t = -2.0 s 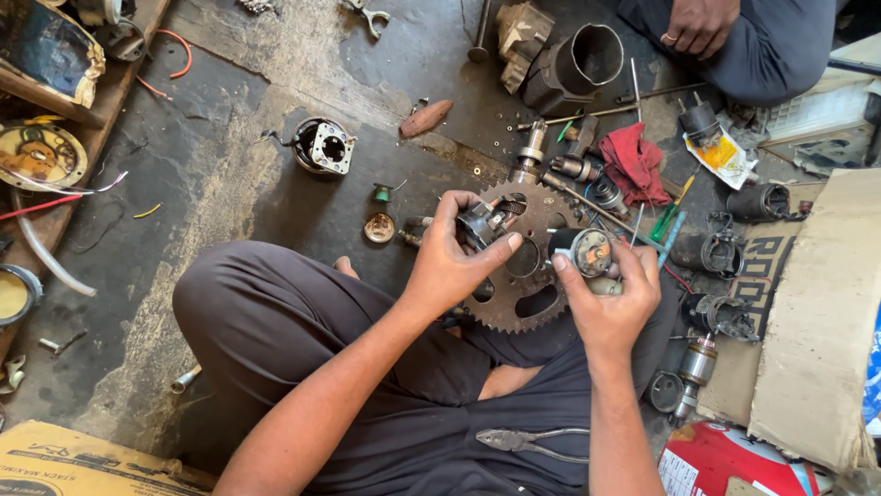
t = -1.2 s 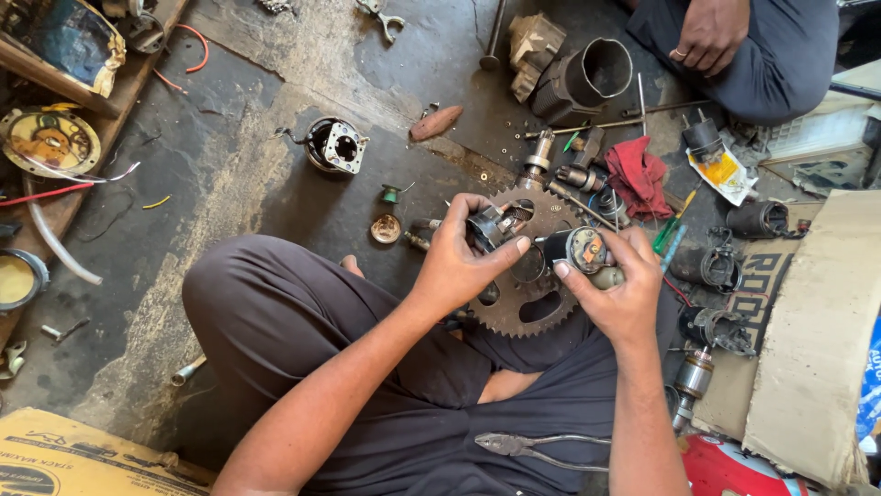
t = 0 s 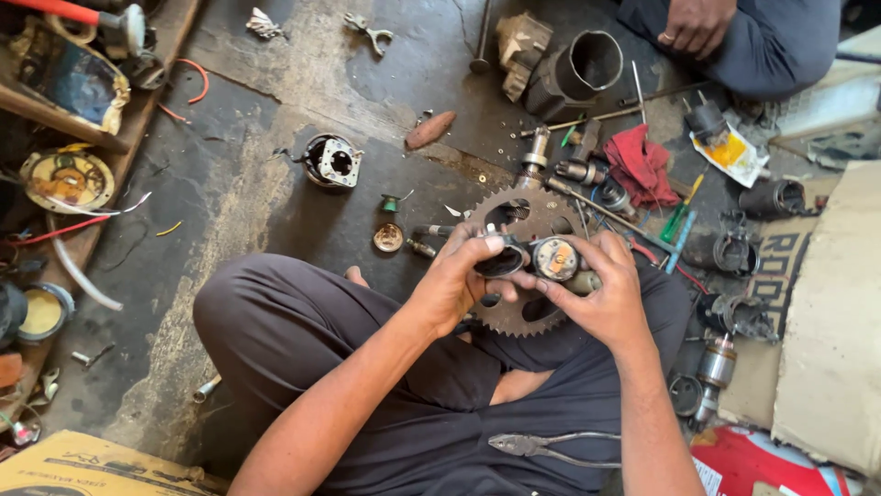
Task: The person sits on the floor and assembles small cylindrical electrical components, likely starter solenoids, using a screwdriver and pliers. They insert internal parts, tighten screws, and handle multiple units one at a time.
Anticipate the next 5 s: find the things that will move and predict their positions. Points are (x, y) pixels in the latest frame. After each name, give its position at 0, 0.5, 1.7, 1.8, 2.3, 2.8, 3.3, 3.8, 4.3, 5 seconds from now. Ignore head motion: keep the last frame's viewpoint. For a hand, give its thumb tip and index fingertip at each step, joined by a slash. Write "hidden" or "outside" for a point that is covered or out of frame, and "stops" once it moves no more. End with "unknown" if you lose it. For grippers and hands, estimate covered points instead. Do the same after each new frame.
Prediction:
black solenoid cap with terminal studs: (500, 258) (488, 269) (485, 285) (485, 285) (480, 281) (483, 284) (480, 279) (472, 277) (477, 280) (515, 313)
cylindrical solenoid body with copper contact: (553, 258) (534, 262) stops
screwdriver with pale yellow handle: (582, 282) (591, 306) (500, 305) (500, 305) (492, 302) (493, 304) (490, 305) (484, 298) (514, 347) (553, 411)
left hand: (494, 237)/(506, 226) (471, 228)/(509, 249) (461, 255)/(493, 260) (461, 256)/(492, 259) (457, 257)/(487, 256) (458, 260)/(485, 259) (454, 262)/(478, 255) (440, 255)/(472, 250) (450, 261)/(476, 256) (544, 350)/(488, 240)
right hand: (544, 287)/(563, 243) (565, 300)/(584, 260) (505, 332)/(507, 313) (505, 330)/(504, 312) (501, 327)/(499, 305) (503, 322)/(501, 306) (494, 338)/(498, 314) (497, 318)/(492, 301) (488, 332)/(489, 310) (535, 365)/(523, 354)

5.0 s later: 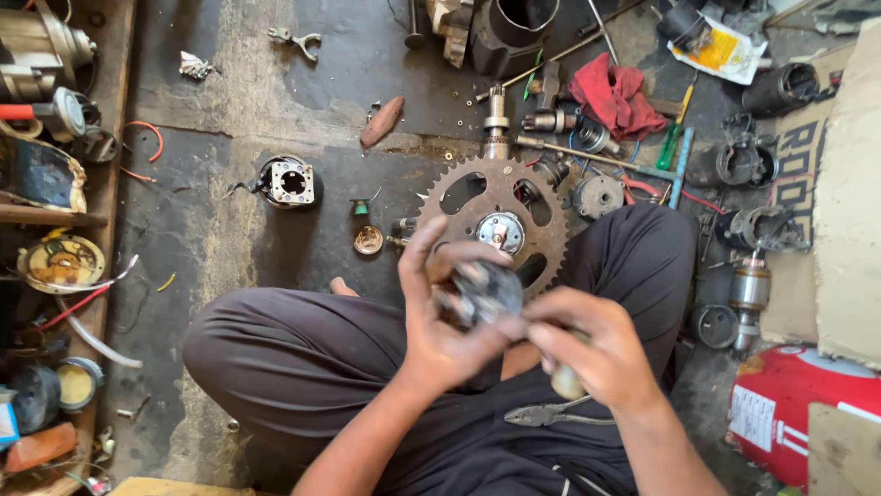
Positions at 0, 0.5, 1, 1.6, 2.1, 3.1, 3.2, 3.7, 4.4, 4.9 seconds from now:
black solenoid cap with terminal studs: (485, 293) (664, 346) (640, 332) (625, 326) (626, 337) (640, 357) (642, 354) (649, 364) (660, 399) (657, 389)
screwdriver with pale yellow handle: (566, 375) hidden hidden (654, 413) (687, 427) (728, 365) (727, 367) hidden hidden hidden
left hand: (521, 325)/(443, 226) (720, 376)/(698, 330) (712, 355)/(659, 304) (681, 335)/(623, 292) (686, 368)/(633, 313) (695, 378)/(645, 322) (698, 383)/(650, 324) (714, 407)/(666, 338) (731, 421)/(672, 353) (738, 415)/(661, 343)
right hand: (539, 333)/(527, 324) (697, 376)/(692, 343) (701, 369)/(710, 332) (675, 372)/(699, 342) (689, 377)/(704, 351) (697, 429)/(688, 393) (721, 404)/(744, 387) (749, 415)/(766, 397) (749, 406)/(740, 381) (732, 408)/(737, 378)

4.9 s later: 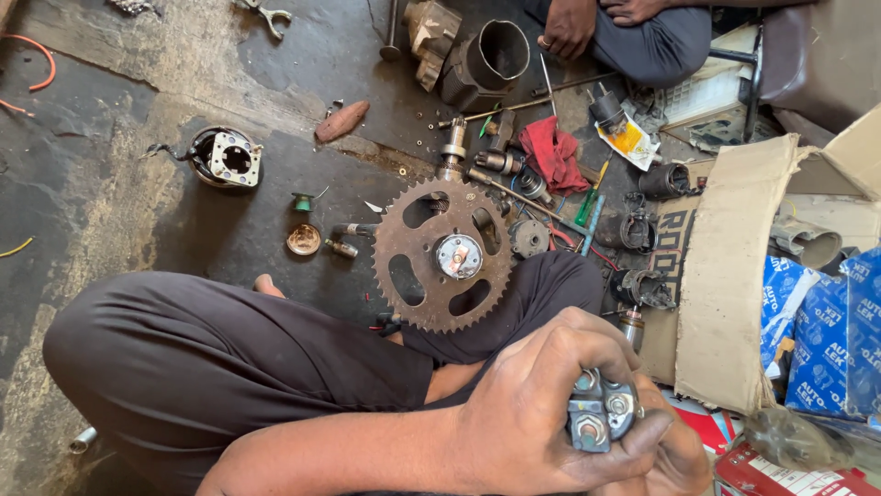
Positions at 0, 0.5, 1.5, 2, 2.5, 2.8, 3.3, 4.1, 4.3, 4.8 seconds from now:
black solenoid cap with terminal studs: (600, 411) (603, 397) (522, 290) (528, 308) (537, 299) (537, 300) (539, 304) (530, 315) stops
screwdriver with pale yellow handle: hidden hidden (621, 452) (650, 442) (640, 422) (612, 411) (604, 412) (636, 408) (627, 445) (614, 451)
left hand: (663, 435)/(609, 370) (651, 410)/(598, 354) (574, 288)/(553, 283) (498, 243)/(554, 290) (495, 235)/(579, 329) (494, 238)/(577, 327) (500, 244)/(574, 325) (514, 255)/(545, 312) (516, 247)/(553, 312) (509, 254)/(552, 299)
right hand: (623, 435)/(629, 408) (623, 445)/(635, 415) (636, 406)/(637, 389) (645, 427)/(652, 410) (604, 383)/(657, 371) (585, 376)/(639, 355) (580, 381)/(648, 365) (609, 387)/(655, 370) (594, 398)/(635, 400) (586, 429)/(612, 436)

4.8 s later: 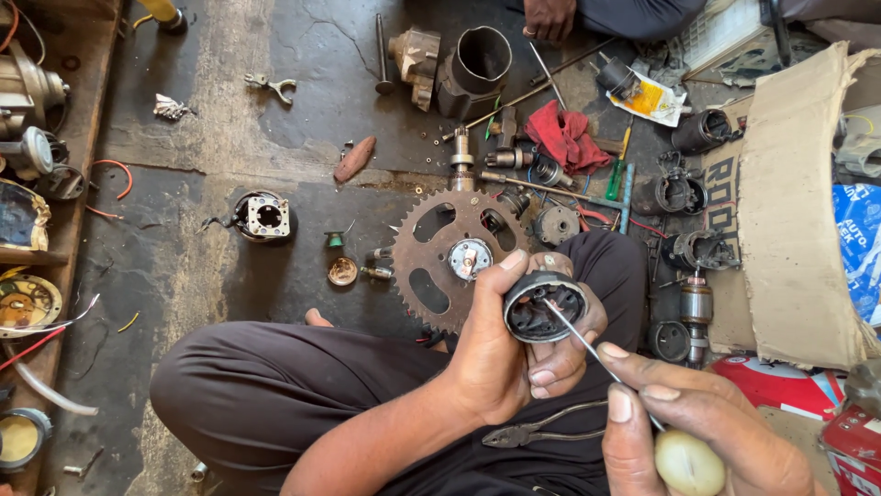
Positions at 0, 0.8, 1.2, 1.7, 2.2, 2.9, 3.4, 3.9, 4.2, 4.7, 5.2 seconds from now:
black solenoid cap with terminal studs: (545, 306) (553, 314) (559, 321) (550, 309) (556, 308) (553, 316) (574, 331) (610, 335) (614, 339) (605, 349) (564, 314)
screwdriver with pale yellow handle: (661, 427) (677, 436) (682, 438) (637, 393) (638, 399) (677, 390) hidden hidden hidden hidden (711, 379)
left hand: (513, 247)/(563, 282) (526, 255)/(571, 283) (539, 261)/(577, 289) (528, 256)/(574, 310) (524, 257)/(570, 306) (601, 339)/(534, 290) (639, 358)/(568, 292) (681, 375)/(593, 304) (679, 369)/(601, 302) (656, 369)/(588, 316) (609, 317)/(559, 268)
right hand: (630, 408)/(655, 411) (637, 398)/(656, 378) (643, 408)/(665, 398) (600, 372)/(640, 352) (601, 363)/(630, 367) (669, 374)/(722, 364) (668, 352)/(636, 322) (709, 336)/(660, 313) (690, 330)/(685, 304) (704, 347)/(710, 327) (783, 397)/(721, 365)

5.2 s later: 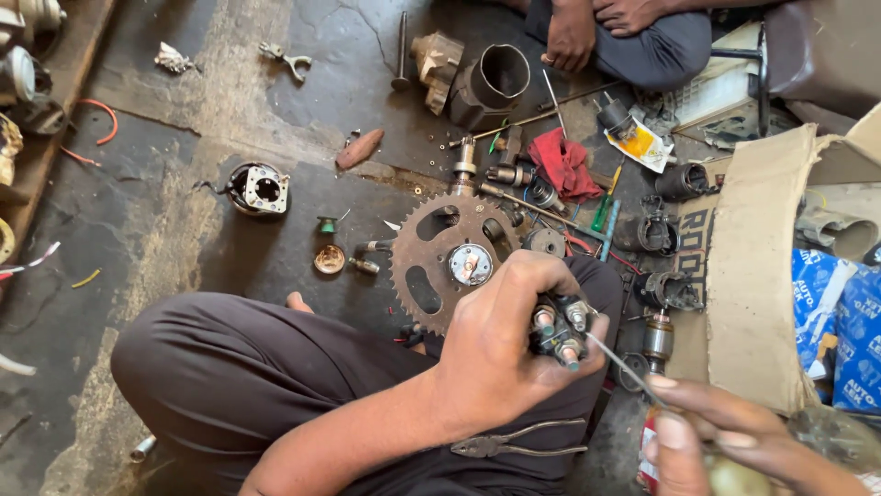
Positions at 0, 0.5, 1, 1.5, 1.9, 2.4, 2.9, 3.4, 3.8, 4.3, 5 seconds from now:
black solenoid cap with terminal studs: (562, 328) (553, 325) (544, 324) (538, 327) (547, 391) (537, 343) (449, 234) (421, 212) (458, 223) (400, 240) (420, 221)
cylindrical solenoid body with copper contact: (469, 265) (469, 265) (469, 265) (469, 265) (469, 265) (469, 265) (469, 265) (469, 265) (469, 265) (469, 265) (496, 250)
screwdriver with pale yellow handle: (668, 411) (634, 432) (651, 420) (717, 397) (693, 378) (751, 428) (607, 331) (553, 304) (562, 305) (571, 306) (571, 306)
left hand: (602, 337)/(565, 283) (584, 318)/(557, 276) (576, 331)/(546, 279) (564, 351)/(554, 295) (555, 432)/(570, 357) (565, 392)/(547, 314) (412, 184)/(484, 223) (377, 163)/(447, 162) (407, 164)/(496, 226) (442, 247)/(408, 212) (425, 219)/(434, 203)
right hand: (730, 434)/(677, 399) (614, 417)/(634, 431) (610, 396)/(642, 409) (647, 387)/(673, 389) (636, 388)/(652, 377) (738, 434)/(772, 434) (595, 325)/(603, 312) (545, 319)/(545, 305) (533, 329)/(538, 308) (523, 322)/(540, 285) (479, 273)/(500, 226)

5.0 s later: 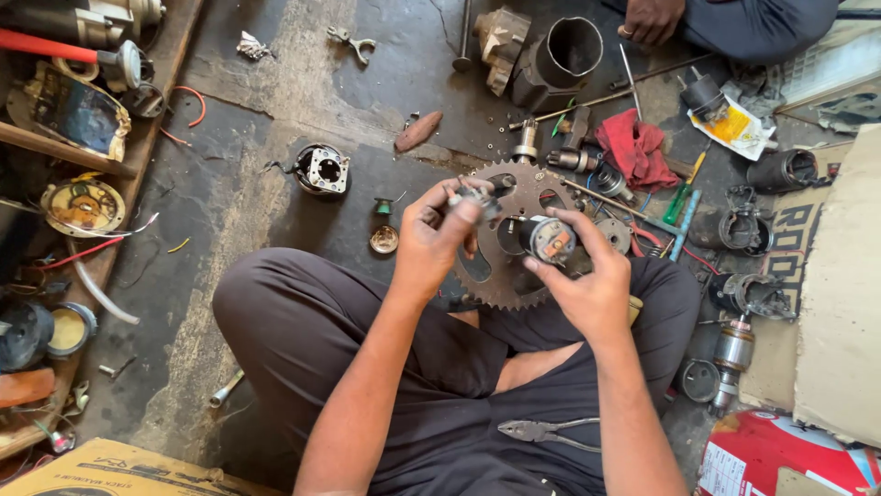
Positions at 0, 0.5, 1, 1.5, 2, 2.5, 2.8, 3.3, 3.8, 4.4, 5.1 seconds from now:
black solenoid cap with terminal studs: (471, 205) (480, 208) (505, 240) (504, 251) (507, 259) (524, 281) (555, 326) (648, 340) (645, 294) (624, 302) (610, 323)
cylindrical solenoid body with copper contact: (546, 240) (548, 270) (528, 280) (550, 265) (535, 269) (527, 270) (545, 307) (527, 262) (530, 269) stops
left hand: (476, 203)/(486, 188) (480, 203)/(492, 190) (523, 273)/(514, 207) (527, 290)/(518, 216) (529, 297)/(509, 226) (534, 326)/(528, 249) (560, 377)/(555, 262) (527, 311)/(513, 241) (525, 308)/(533, 243) (509, 306)/(531, 243) (504, 302)/(523, 247)
right hand: (530, 262)/(556, 214) (536, 295)/(562, 241) (512, 300)/(539, 251) (532, 301)/(551, 249) (531, 287)/(541, 263) (560, 292)/(569, 261) (550, 363)/(567, 294) (672, 374)/(675, 334) (661, 333)/(662, 283) (638, 341)/(636, 286) (636, 350)/(613, 315)

